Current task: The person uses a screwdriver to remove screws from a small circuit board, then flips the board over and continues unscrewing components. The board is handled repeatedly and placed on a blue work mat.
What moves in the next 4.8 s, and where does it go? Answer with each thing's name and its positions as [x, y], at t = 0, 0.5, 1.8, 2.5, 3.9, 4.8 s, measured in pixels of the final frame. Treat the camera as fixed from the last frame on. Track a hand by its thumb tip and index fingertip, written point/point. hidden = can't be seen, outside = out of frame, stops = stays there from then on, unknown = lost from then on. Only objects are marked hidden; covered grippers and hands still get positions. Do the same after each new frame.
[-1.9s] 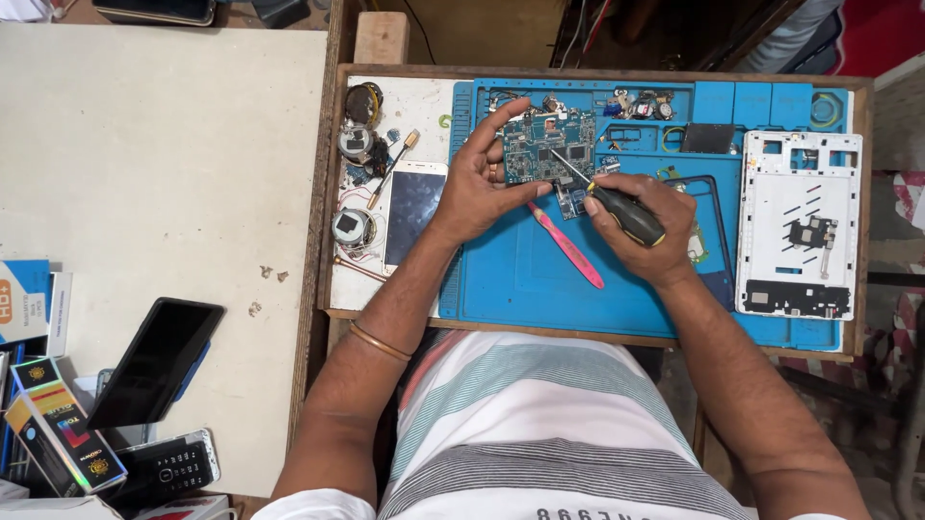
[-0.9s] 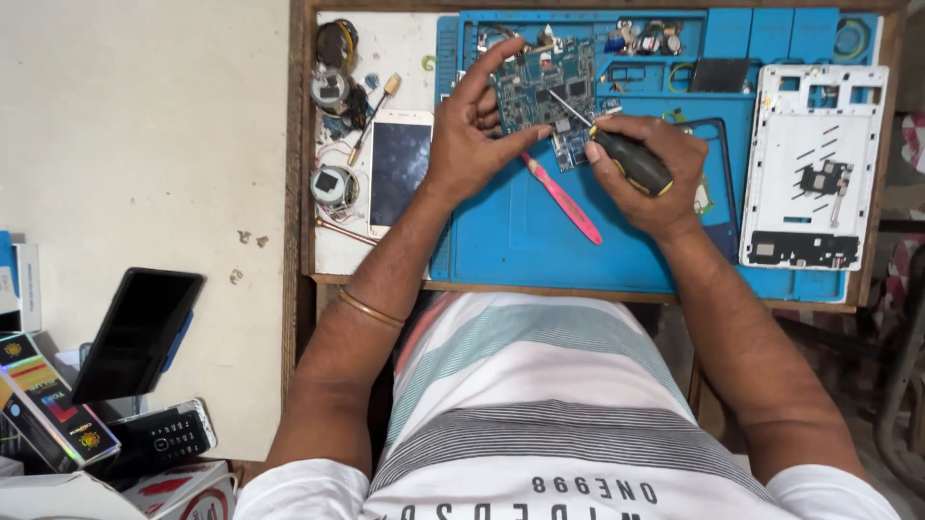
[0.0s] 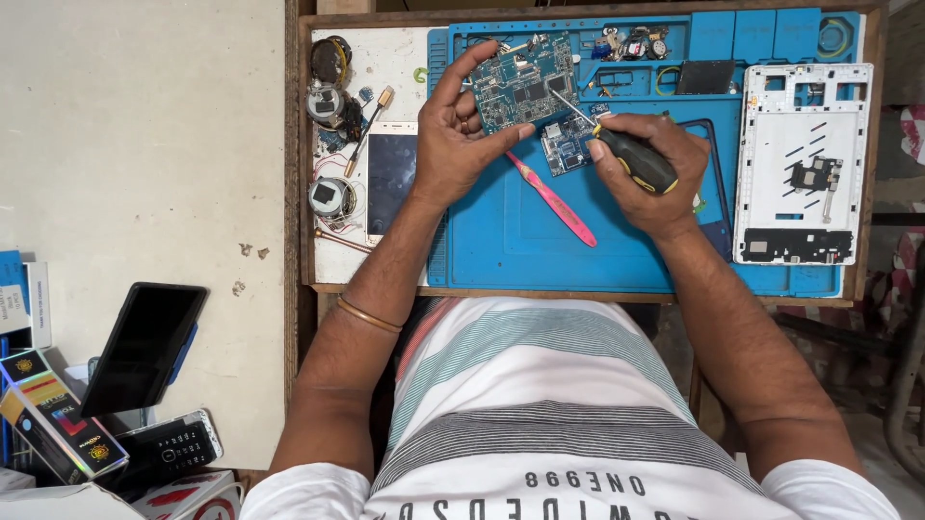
large teal circuit board: [523, 85] [540, 96] [511, 59] [476, 61] [538, 102] [569, 177]
black and yellow screwdriver: [624, 150] [676, 113] [631, 18] [567, 124] [619, 142] [619, 142]
pink toothbrush: [554, 201] [554, 201] [554, 201] [554, 201] [587, 162] [627, 108]
left hand: [529, 133]/[491, 43] [540, 140]/[510, 48] [520, 103]/[464, 7] [492, 96]/[432, 21] [534, 145]/[509, 54] unknown
right hand: [594, 145]/[607, 126] [636, 109]/[653, 88] [581, 41]/outside [522, 228]/[543, 190] [611, 188]/[604, 170] [612, 183]/[584, 198]

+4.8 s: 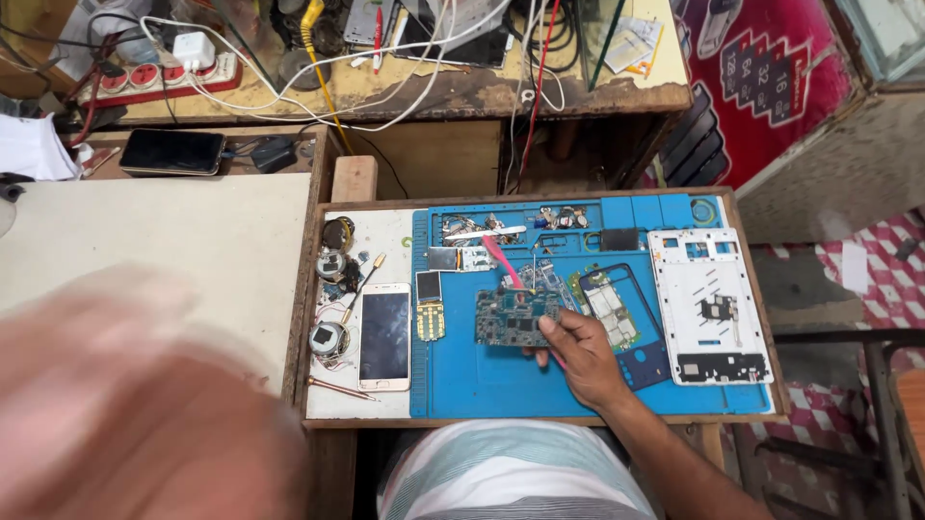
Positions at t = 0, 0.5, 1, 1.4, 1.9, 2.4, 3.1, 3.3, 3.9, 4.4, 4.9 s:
large teal circuit board: [516, 319] [494, 354] [484, 355] [491, 338] [495, 334] [503, 343] [503, 343] [504, 342] [509, 339] [494, 324] [458, 232]
black and yellow screwdriver: [541, 286] [541, 286] [541, 286] [541, 286] [541, 286] [541, 286] [541, 286] [541, 286] [505, 289] [508, 283] [511, 274]
right hand: [543, 324]/[526, 336] [525, 359]/[508, 354] [515, 353]/[496, 344] [516, 347]/[515, 355] [526, 387]/[524, 341] [428, 381]/[417, 394] [446, 393]/[453, 399] [498, 348]/[503, 330] [513, 310]/[522, 281] [526, 296]/[527, 272] [521, 300]/[522, 277]

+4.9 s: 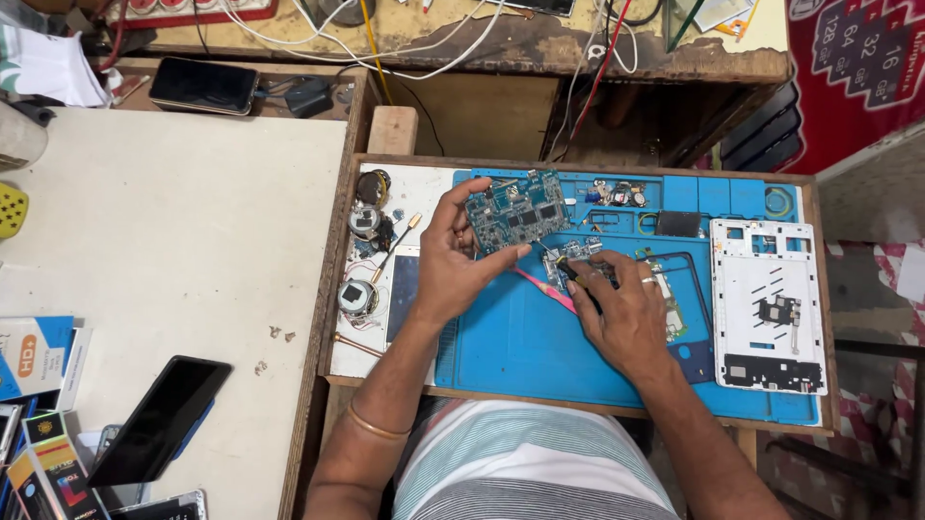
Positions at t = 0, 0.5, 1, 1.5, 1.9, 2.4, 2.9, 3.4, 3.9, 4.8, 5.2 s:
large teal circuit board: [516, 211] [511, 209] [519, 219] [556, 273] [559, 280] [560, 285] [566, 288] [563, 290] [563, 278] [542, 240] [537, 236]
black and yellow screwdriver: [578, 269] [578, 274] [599, 259] [607, 276] [607, 282] [607, 284] [613, 287] [610, 288] [613, 280] [619, 306] [615, 309]
left hand: [522, 248]/[490, 181] [517, 245]/[480, 175] [523, 259]/[498, 183] [540, 307]/[549, 232] [541, 315]/[554, 239] [539, 323]/[555, 250] [542, 327]/[557, 251] [542, 327]/[554, 254] [538, 313]/[547, 236] [536, 271]/[521, 205] [528, 257]/[514, 206]
right hand: [571, 289]/[575, 265] [575, 282]/[577, 259] [600, 277]/[591, 258] [568, 317]/[599, 247] [568, 323]/[595, 254] [569, 333]/[595, 258] [569, 327]/[595, 261] [567, 333]/[594, 262] [570, 326]/[607, 250] [594, 302]/[609, 275] [587, 303]/[601, 278]

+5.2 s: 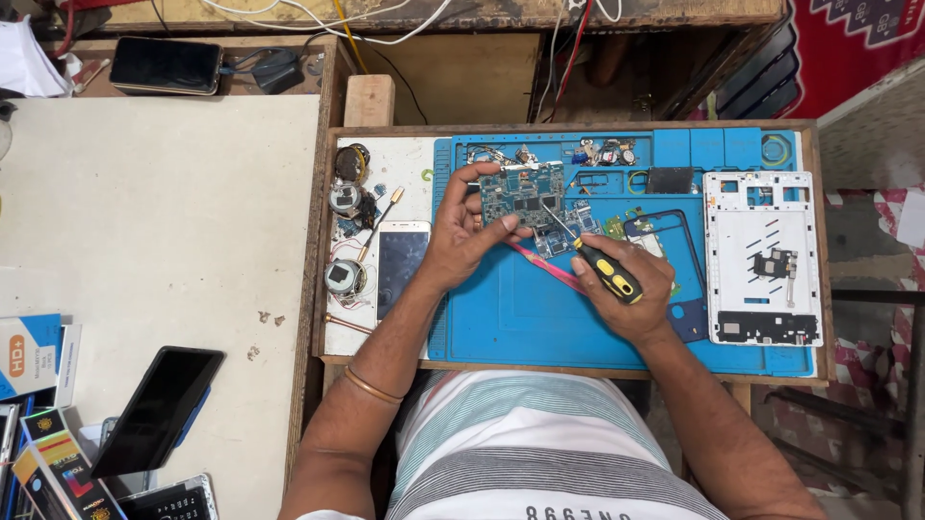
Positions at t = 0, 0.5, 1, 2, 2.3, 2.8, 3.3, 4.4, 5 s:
black and yellow screwdriver: [601, 264] [613, 257] [618, 254] [613, 257] [610, 257] [598, 262] [617, 251] stops
right hand: [576, 262]/[589, 235] [588, 257]/[597, 232] [591, 254]/[602, 228] [587, 256]/[600, 229] [585, 256]/[598, 229] [575, 261]/[585, 234] [591, 252]/[596, 229] stops

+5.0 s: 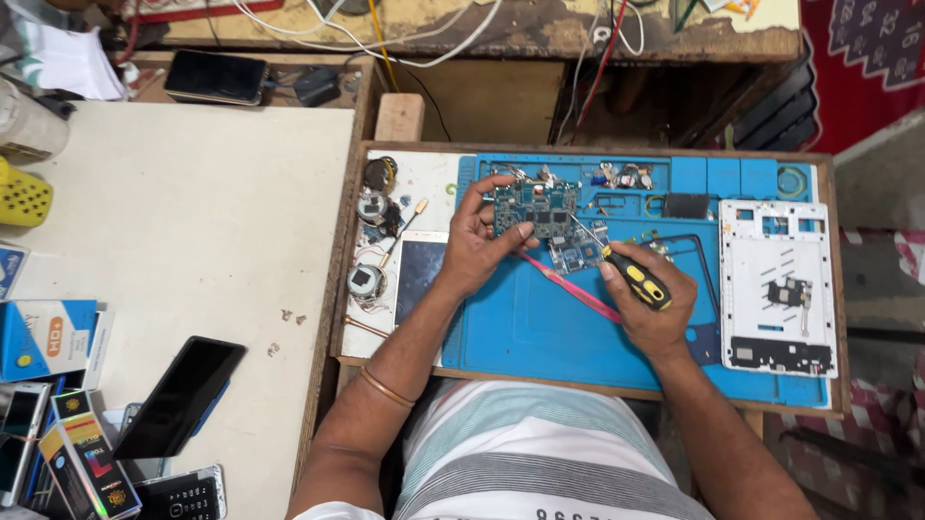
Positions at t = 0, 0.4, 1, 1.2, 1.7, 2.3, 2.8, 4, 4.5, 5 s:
large teal circuit board: [536, 211] [541, 215] [530, 207] [547, 230] [554, 244] [565, 242] [575, 237] [547, 214] stops
left hand: [526, 228]/[512, 179] [532, 232]/[523, 187] [522, 224]/[508, 165] [526, 236]/[523, 172] [542, 253]/[532, 173] [553, 257]/[539, 177] [566, 298]/[545, 183] [558, 269]/[518, 178] [555, 261]/[509, 173] [558, 268]/[511, 179]
right hand: [603, 269]/[614, 246] [599, 272]/[610, 248] [616, 267]/[627, 246] [612, 266]/[627, 239] [586, 283]/[596, 258] [594, 270]/[603, 250] [604, 265]/[615, 247] [595, 287]/[600, 261] [604, 278]/[605, 255] [602, 267]/[611, 242]

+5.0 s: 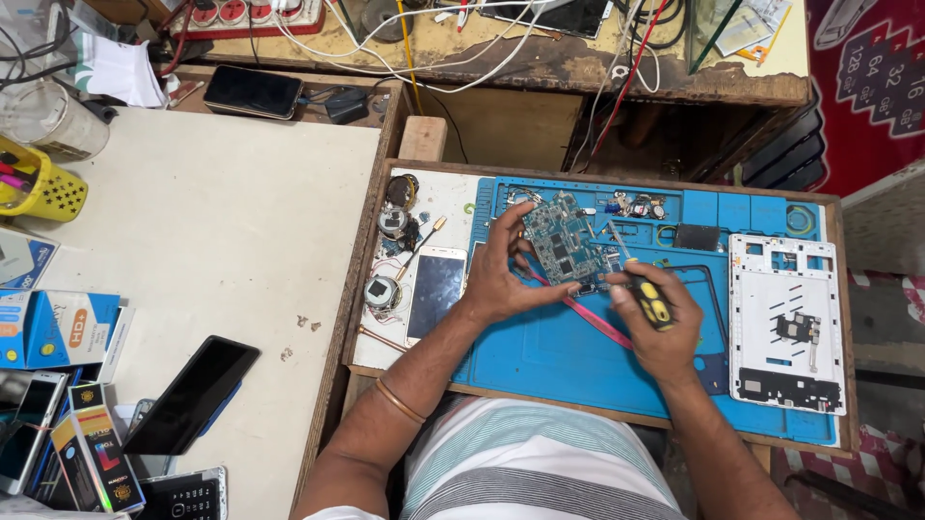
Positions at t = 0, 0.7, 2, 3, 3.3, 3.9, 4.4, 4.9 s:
large teal circuit board: [564, 241] [603, 270] [547, 246] [556, 246] [548, 239] [553, 241] stops
black and yellow screwdriver: [645, 293] [667, 287] [647, 313] [646, 304] [641, 308] [633, 311] stops
left hand: [572, 292]/[531, 204] [577, 324]/[564, 248] [562, 276]/[533, 214] [569, 278]/[542, 214] [564, 272]/[535, 210] [569, 273]/[540, 212] [574, 276]/[552, 214] [572, 274]/[548, 213]
right hand: [615, 294]/[625, 270] [641, 278]/[637, 274] [625, 310]/[631, 284] [622, 297]/[630, 276] [619, 300]/[626, 278] [611, 302]/[619, 281] stops

